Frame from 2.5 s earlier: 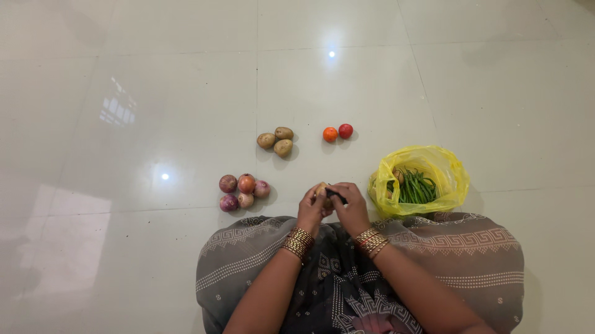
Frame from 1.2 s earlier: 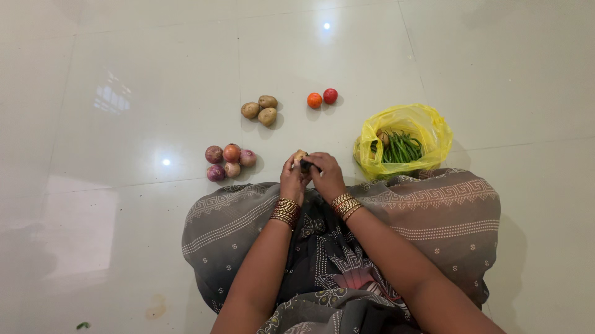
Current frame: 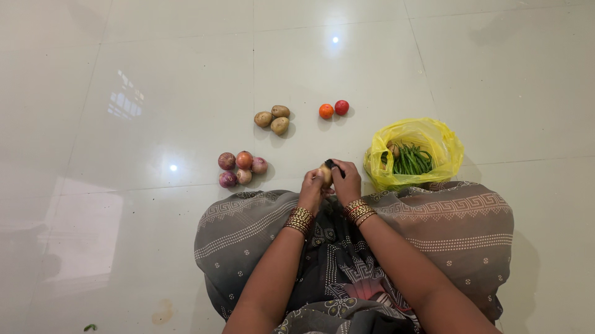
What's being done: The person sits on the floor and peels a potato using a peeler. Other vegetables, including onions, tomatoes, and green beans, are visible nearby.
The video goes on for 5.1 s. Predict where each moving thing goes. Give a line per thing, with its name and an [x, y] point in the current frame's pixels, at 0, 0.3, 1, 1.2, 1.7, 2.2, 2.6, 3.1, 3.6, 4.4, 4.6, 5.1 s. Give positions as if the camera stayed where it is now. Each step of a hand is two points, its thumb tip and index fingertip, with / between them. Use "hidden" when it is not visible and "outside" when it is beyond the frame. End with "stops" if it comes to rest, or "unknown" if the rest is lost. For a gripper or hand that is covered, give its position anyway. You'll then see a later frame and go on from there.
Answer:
small brown potato: [324, 176] [313, 169] [313, 172] [316, 170] [315, 170] [322, 175] [313, 172] [313, 173] [319, 179] [320, 178] [311, 174] [320, 179]
black peeler: [335, 167] [319, 175] [320, 174] [322, 172] [326, 169] [331, 166] [319, 176] [324, 173] [329, 169] [331, 169] [322, 174] [330, 170]
left hand: [320, 171]/[324, 171] [305, 167]/[312, 167] [305, 169]/[312, 167] [309, 168]/[319, 166] [309, 167]/[314, 165] [317, 169]/[326, 169] [304, 167]/[316, 167] [302, 166]/[312, 168] [311, 170]/[321, 172] [310, 169]/[323, 172] [302, 166]/[315, 169] [313, 172]/[323, 175]
right hand: [334, 167]/[332, 160] [322, 178]/[317, 167] [322, 176]/[318, 165] [324, 175]/[320, 163] [326, 171]/[324, 161] [331, 167]/[329, 160] [319, 177]/[316, 167] [324, 176]/[321, 166] [329, 171]/[327, 163] [330, 170]/[329, 163] [322, 177]/[320, 166] [329, 171]/[328, 163]

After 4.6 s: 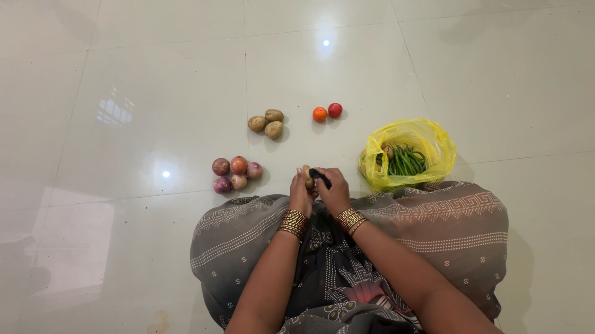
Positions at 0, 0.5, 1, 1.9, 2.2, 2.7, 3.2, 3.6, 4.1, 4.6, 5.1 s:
small brown potato: [308, 176] [317, 181] [314, 187] [317, 186] [310, 181] [318, 186] [313, 182] [315, 183] [317, 187] [310, 183] [294, 175]
black peeler: [319, 176] [326, 172] [319, 177] [326, 176] [320, 179] [329, 174] [321, 180] [325, 176] [325, 176] [318, 182] [333, 172]
left hand: [298, 169]/[312, 172] [310, 175]/[320, 177] [305, 172]/[318, 178] [312, 177]/[320, 179] [302, 175]/[308, 175] [312, 178]/[321, 176] [303, 173]/[312, 174] [309, 173]/[315, 177] [311, 174]/[319, 179] [304, 173]/[311, 176] [301, 171]/[296, 169]
right hand: [319, 180]/[317, 169] [325, 173]/[325, 166] [320, 181]/[316, 171] [326, 178]/[325, 169] [321, 182]/[318, 174] [329, 177]/[327, 169] [320, 182]/[319, 173] [324, 178]/[324, 171] [324, 179]/[323, 171] [317, 184]/[316, 174] [335, 176]/[334, 168]

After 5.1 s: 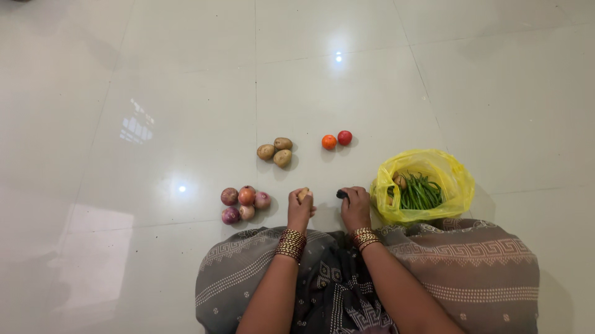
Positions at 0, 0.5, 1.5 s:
small brown potato: [303, 196] [277, 171] [267, 160]
left hand: [310, 193]/[305, 190] [284, 171]/[270, 165] [274, 156]/[254, 152]

